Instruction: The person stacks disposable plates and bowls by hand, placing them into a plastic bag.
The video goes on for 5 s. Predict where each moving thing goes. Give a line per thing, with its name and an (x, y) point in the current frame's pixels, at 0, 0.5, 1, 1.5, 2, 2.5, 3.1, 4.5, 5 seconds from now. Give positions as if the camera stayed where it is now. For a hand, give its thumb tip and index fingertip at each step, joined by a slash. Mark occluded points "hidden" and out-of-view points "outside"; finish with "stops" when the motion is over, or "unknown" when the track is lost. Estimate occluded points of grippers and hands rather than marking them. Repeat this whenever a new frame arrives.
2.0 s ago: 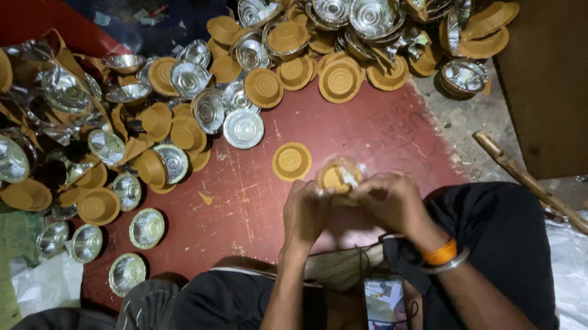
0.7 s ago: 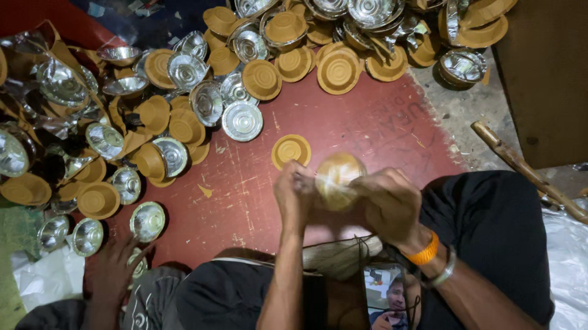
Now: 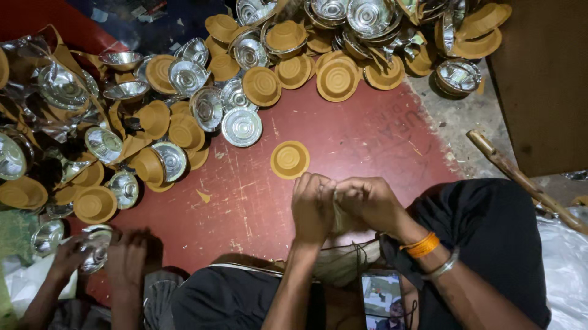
stack of bowls in clear plastic bag: (342, 209) (340, 189) hidden hidden hidden hidden hidden hidden hidden
wooden stick: (528, 183) (528, 183) (528, 183) (528, 183) (528, 183) (512, 153) (493, 121) (300, 12) (390, 115)
foil-lined brown paper bowl stack: (290, 159) (290, 159) (290, 159) (290, 159) (290, 159) (311, 171) (322, 162) (276, 153) (298, 141)
left hand: (332, 182)/(329, 186) (314, 177)/(312, 186) (298, 156)/(309, 157) (301, 176)/(310, 179) (323, 176)/(293, 146) (320, 179)/(304, 161) (306, 150)/(324, 144) (273, 149)/(275, 142) (176, 270)/(179, 251)
right hand: (341, 196)/(334, 190) (356, 174)/(355, 171) outside (526, 165)/(519, 157) (349, 187)/(349, 170) (497, 135)/(516, 120) (496, 141)/(499, 117) (352, 38)/(357, 18) (424, 104)/(408, 81)

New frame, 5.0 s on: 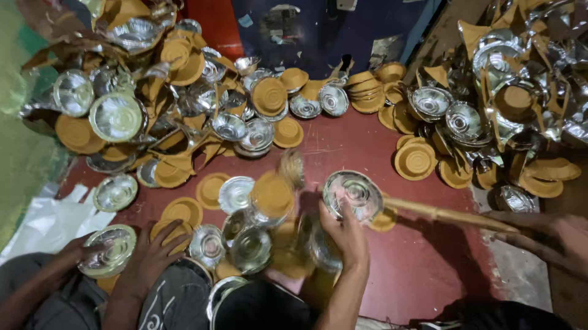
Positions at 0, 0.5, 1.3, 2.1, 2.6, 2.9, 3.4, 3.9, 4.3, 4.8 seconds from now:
wooden stick: (450, 215) (332, 102) (340, 121) (279, 177) (315, 140) (252, 160) (304, 106) (222, 186) (244, 68) (449, 148)
foil-lined brown paper bowl stack: (353, 197) (345, 201) (358, 205) (364, 199) (360, 202) (365, 198) (364, 194) (355, 203) (362, 191) (355, 196)
tangle of foil paper offcuts and bowls: (133, 87) (133, 87) (133, 87) (138, 106) (123, 103) (135, 98) (149, 80) (150, 98) (149, 68) (169, 88)
left hand: (176, 262)/(187, 243) (159, 255)/(165, 248) (179, 263)/(185, 244) (207, 251)/(217, 242) (212, 255)/(216, 235) (219, 229)/(226, 221) (210, 252)/(214, 235) (347, 197)/(329, 185) (353, 191)/(347, 185) (347, 198)/(336, 190)
right hand: (487, 221)/(476, 195) (358, 137)/(357, 120) (374, 152)/(371, 139) (370, 187)/(360, 164) (410, 190)/(398, 158) (309, 153)/(297, 141) (353, 124)/(349, 111) (279, 184)/(281, 169) (281, 74)/(285, 66) (503, 215)/(512, 196)

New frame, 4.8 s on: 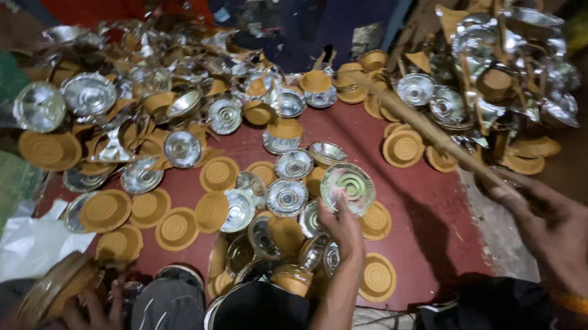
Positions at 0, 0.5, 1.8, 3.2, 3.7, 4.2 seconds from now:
wooden stick: (432, 133) (516, 190) (450, 110) (464, 146) (420, 167) (439, 78)
foil-lined brown paper bowl stack: (347, 190) (333, 192) stops
tangle of foil paper offcuts and plates: (496, 78) (480, 97) (503, 86) (493, 96) (486, 83) (486, 83)
left hand: (340, 193)/(328, 187) (329, 199)/(322, 188) (335, 194)/(330, 185) (228, 222)/(226, 206) (236, 209)/(238, 201) (253, 182)/(253, 174)
right hand: (491, 194)/(498, 174) outside (502, 169)/(513, 145) (342, 196)/(342, 180) (357, 181)/(355, 164) (433, 126)/(435, 111)

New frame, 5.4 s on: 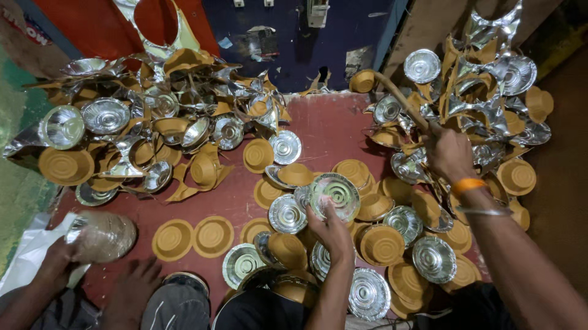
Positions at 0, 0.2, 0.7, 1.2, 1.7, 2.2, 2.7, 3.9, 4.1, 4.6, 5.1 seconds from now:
wooden stick: (404, 103) (401, 143) (380, 127) (484, 218) (553, 283) (562, 291) (560, 283) outside stops
foil-lined brown paper bowl stack: (334, 198) (335, 196) (332, 197) (321, 197) (316, 207) (316, 219) (325, 218) (361, 228) (357, 226) (345, 223) (441, 229)
tangle of foil paper offcuts and plates: (464, 105) (464, 105) (464, 105) (464, 105) (476, 120) (480, 129) (477, 129) (488, 156) stops
foil-lined brown paper bowl: (363, 81) (335, 82) (344, 99) hidden hidden hidden hidden hidden hidden hidden hidden
foil-lined brown paper plate: (434, 259) (434, 259) (434, 259) (434, 259) (434, 259) (434, 259) (434, 259) (434, 259) (426, 263) (444, 231) hidden
left hand: (327, 202)/(311, 200) (327, 200)/(310, 199) (327, 201)/(311, 199) (316, 202)/(306, 196) (312, 211)/(307, 203) (313, 219)/(308, 211) (322, 221)/(320, 216) (358, 226)/(355, 220) (353, 225)/(349, 216) (340, 219)/(331, 212) (405, 259)/(393, 228)
right hand: (427, 137)/(427, 129) (437, 165)/(439, 149) (408, 148)/(409, 143) (553, 295)/(559, 274) outside outside outside (439, 252)/(443, 242) (436, 259)/(431, 250) (450, 232)/(454, 210) (454, 226)/(463, 210)

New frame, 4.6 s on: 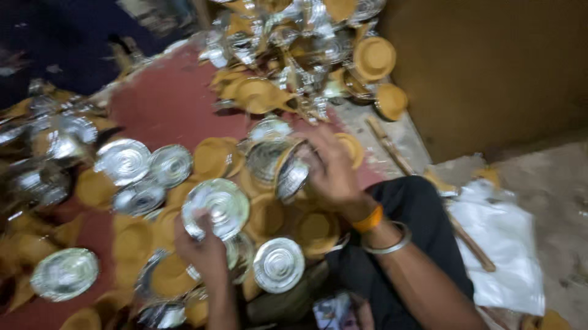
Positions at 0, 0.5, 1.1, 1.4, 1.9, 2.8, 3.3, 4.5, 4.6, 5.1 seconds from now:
foil-lined brown paper bowl stack: (215, 210) (296, 166) (282, 178) (265, 217) (259, 224) (268, 225) (254, 201) (239, 222) (242, 213) (245, 233)
foil-lined brown paper bowl: hidden hidden (186, 257) (186, 257) (196, 248) hidden hidden hidden hidden hidden
left hand: (205, 212)/(195, 208) (287, 207)/(264, 185) (269, 217)/(240, 201) (236, 207)/(237, 192) (181, 240)/(163, 238) (194, 229)/(172, 225) (186, 246)/(178, 239) (257, 245)/(200, 211) (251, 244)/(200, 212) (209, 213)/(218, 204)
right hand: (302, 166)/(294, 144) (306, 156)/(307, 135) (287, 170)/(280, 153) (271, 189)/(265, 173) (261, 203)/(256, 194) (262, 204)/(256, 193) (261, 198)/(255, 176) (242, 214)/(241, 208) (255, 205)/(252, 192) (239, 220)/(235, 209)

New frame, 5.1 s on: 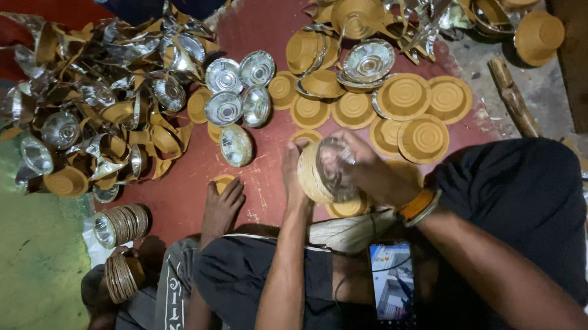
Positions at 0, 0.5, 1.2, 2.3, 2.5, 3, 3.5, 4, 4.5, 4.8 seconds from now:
foil-lined brown paper bowl stack: (328, 171) (364, 129) (422, 85) (395, 94) (344, 122) (353, 115) (335, 131) (332, 156) (336, 137) (353, 106)
foil-lined brown paper bowl: (346, 202) (346, 202) (327, 174) (314, 166) (319, 161) (314, 163) hidden hidden hidden hidden
foil-lined brown paper bowl: hidden hidden hidden (292, 128) (292, 128) (292, 128) (292, 128) (292, 128) (292, 132) (303, 137)
left hand: (297, 144)/(306, 137) (321, 150)/(295, 134) (353, 187)/(344, 162) (296, 160)/(267, 137) (332, 169)/(304, 142) (336, 175)/(307, 148) (302, 139)/(312, 128) (296, 136)/(324, 129) (302, 151)/(289, 133) (318, 155)/(288, 126)
right hand: (326, 155)/(324, 144) (373, 121)/(368, 112) (439, 77)/(464, 65) (407, 88)/(413, 77) (366, 111)/(365, 100) (365, 115)/(374, 102) (362, 125)/(348, 118) (339, 148)/(334, 140) (337, 128)/(342, 104) (364, 101)/(376, 77)

